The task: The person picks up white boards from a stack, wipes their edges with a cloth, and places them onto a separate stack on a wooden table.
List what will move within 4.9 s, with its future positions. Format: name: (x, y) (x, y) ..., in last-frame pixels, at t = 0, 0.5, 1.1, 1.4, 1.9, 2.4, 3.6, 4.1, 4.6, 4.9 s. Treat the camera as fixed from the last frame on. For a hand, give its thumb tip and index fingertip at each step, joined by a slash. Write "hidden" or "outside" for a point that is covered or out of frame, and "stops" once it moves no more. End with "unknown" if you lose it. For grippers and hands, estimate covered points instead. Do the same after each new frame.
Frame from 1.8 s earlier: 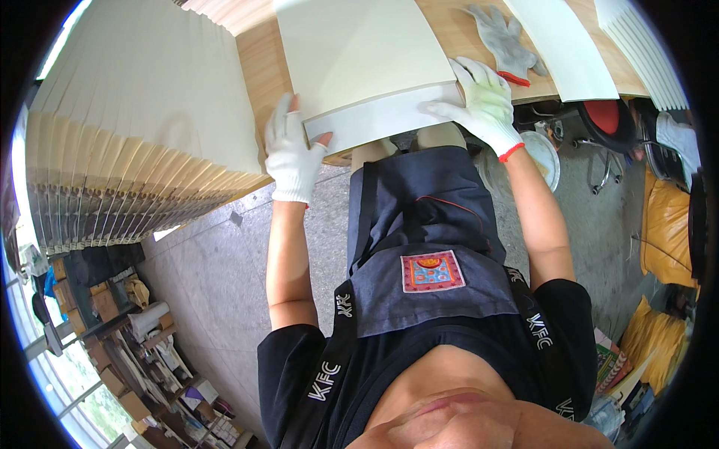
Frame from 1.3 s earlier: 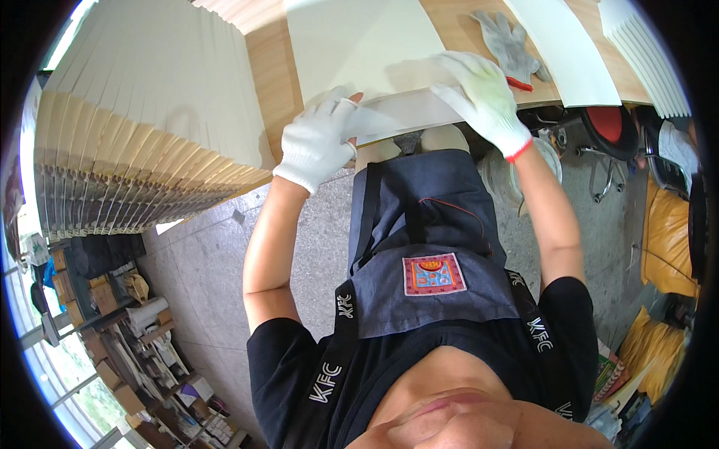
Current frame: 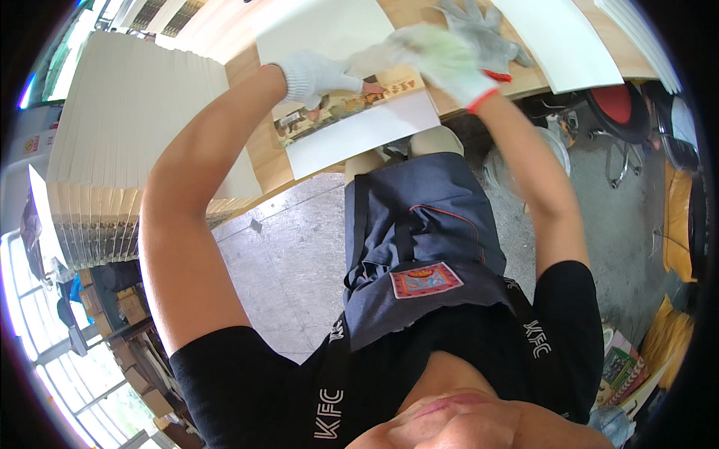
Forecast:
white book block with printed spine strip: (335, 54) (339, 57) (347, 54) (348, 57) (342, 55) (324, 48) outside (55, 136) (68, 109) (62, 124)
grey work glove with red cuff: (485, 39) (404, 104) (291, 156) (394, 107) (396, 110) (478, 60) stops
left hand: (309, 103)/(359, 87) (323, 105)/(374, 83) (371, 91)/(368, 68) (347, 97)/(371, 81) (320, 103)/(367, 82) (344, 147)/(345, 122) (144, 163)/(147, 120) (47, 251)/(53, 236) (65, 235)/(65, 221) (61, 232)/(61, 221)
right hand: (407, 50)/(409, 37) (420, 99)/(399, 84) (316, 134)/(311, 127) (405, 109)/(391, 95) (408, 101)/(396, 92) (420, 90)/(396, 70) outside (69, 57)/(77, 56) (81, 51)/(96, 51) (64, 72)/(73, 74)

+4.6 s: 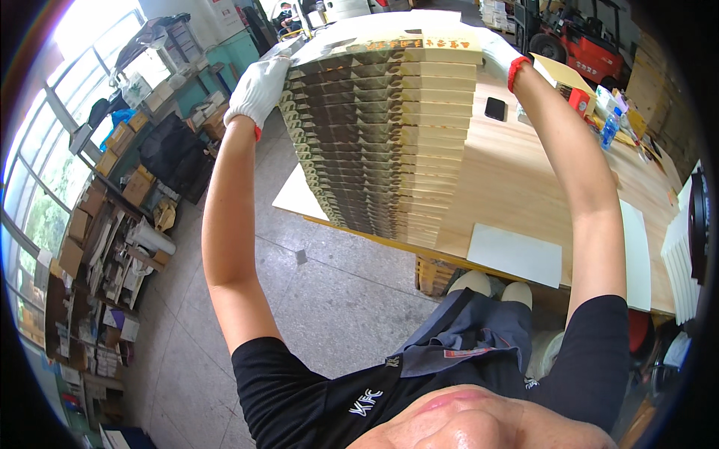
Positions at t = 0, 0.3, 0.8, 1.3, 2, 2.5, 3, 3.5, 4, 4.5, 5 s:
white book block with printed spine strip: (388, 28) (378, 27) (452, 97) stops
white book block with printed spine strip: (636, 253) (636, 253) (636, 253) (627, 257) (605, 245) (520, 205) (515, 213) stops
left hand: (279, 69)/(283, 63) (273, 62)/(277, 57) (547, 235)/(548, 212) (607, 272)/(603, 275) (583, 207)/(585, 209) (467, 208)/(460, 202) (458, 248)/(449, 229) stops
right hand: (448, 25)/(444, 38) (445, 21)/(435, 27) (512, 267)/(507, 271) (574, 320)/(563, 322) (625, 288)/(620, 280) (551, 235)/(549, 236) (531, 269)/(553, 244) stops

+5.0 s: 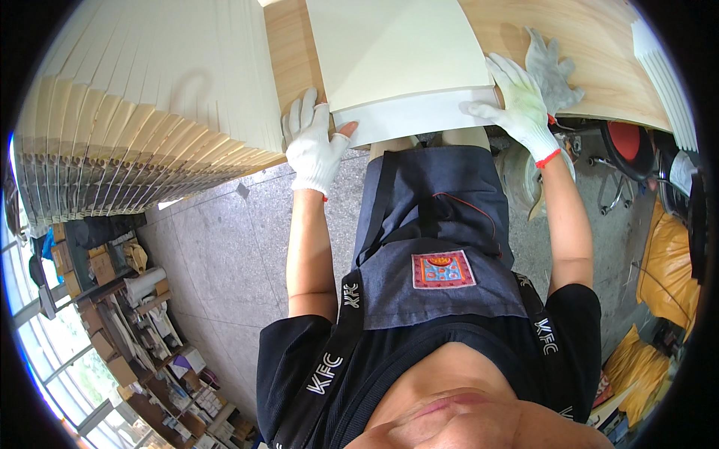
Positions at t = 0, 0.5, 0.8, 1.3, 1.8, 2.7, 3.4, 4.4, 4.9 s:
white book block with printed spine strip: (395, 45) (393, 38) (398, 31) (394, 23) (393, 30) (393, 31) (418, 37) (406, 37) (398, 23)
grey work glove with red cuff: (550, 73) (550, 73) (550, 73) (550, 73) (550, 73) (540, 78) (333, 123) (448, 111) (565, 63)
left hand: (353, 127)/(326, 107) (382, 139)/(374, 92) (376, 133)/(377, 94) (365, 84)/(355, 79) (363, 86)/(343, 87) (360, 80)/(425, 70) (452, 65)/(436, 49) (379, 67)/(424, 75) (432, 109)/(440, 83)
right hand: (473, 105)/(491, 57) (468, 105)/(490, 57) (475, 88)/(479, 56) (451, 81)/(470, 70) (444, 71)/(454, 64) (540, 67)/(541, 50) (346, 122)/(341, 110) (429, 111)/(418, 98) (474, 89)/(456, 59)

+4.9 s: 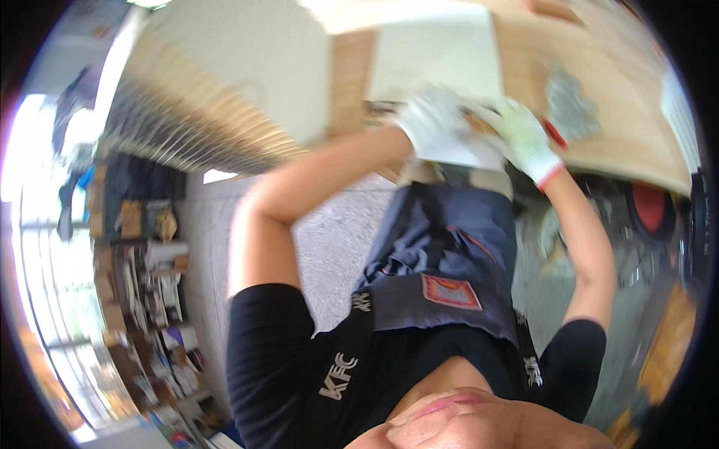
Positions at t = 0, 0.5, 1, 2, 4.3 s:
white book block with printed spine strip: (436, 67) (433, 61) (434, 46) (142, 5) hidden
left hand: (454, 147)/(465, 125) (413, 112)/(418, 107) (406, 76)/(413, 76) (89, 103)/(99, 100) (403, 61)/outside
right hand: (495, 134)/(481, 105) (513, 137)/(494, 109) (495, 49)/(485, 58) outside outside

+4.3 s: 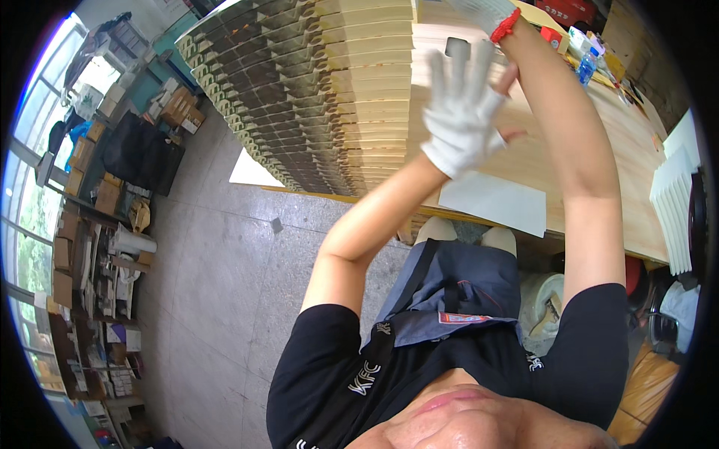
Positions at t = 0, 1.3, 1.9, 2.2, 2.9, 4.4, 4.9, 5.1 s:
left hand: (508, 134)/(507, 64) (475, 178)/(475, 142) (268, 152)/(238, 151) (389, 113)/(365, 72) (312, 10)/outside (347, 188)/(333, 196) (447, 190)/(444, 184) (434, 225)/(437, 223)

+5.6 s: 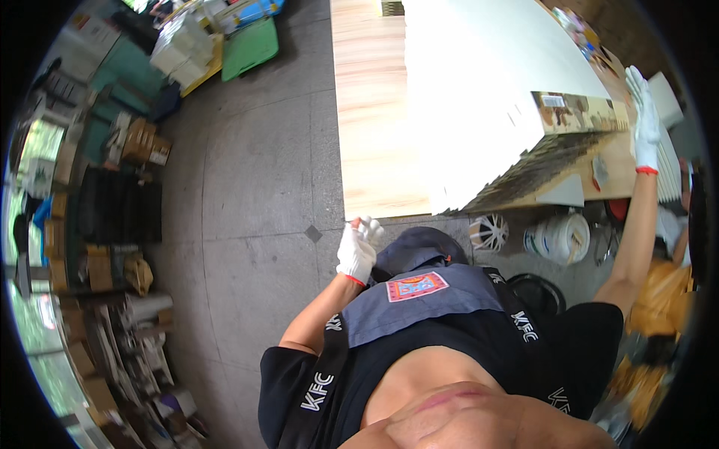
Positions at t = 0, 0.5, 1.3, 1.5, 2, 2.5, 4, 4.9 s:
white book block with printed spine strip: (528, 56) (528, 56) (540, 49) (529, 39) (444, 21) (456, 51) (395, 47) outside
left hand: (355, 219)/(361, 219) (371, 130)/(388, 132) (443, 114)/(458, 129) (429, 137)/(453, 144) (330, 22)/(382, 51) (339, 3)/(352, 6) (353, 11)/(366, 2) outside
right hand: (649, 93)/(633, 71) (644, 128)/(651, 127) (596, 139)/(579, 149) (585, 119)/(572, 135) (319, 76)/(335, 64) (452, 101)/(438, 91) (404, 82)/(423, 81) outside

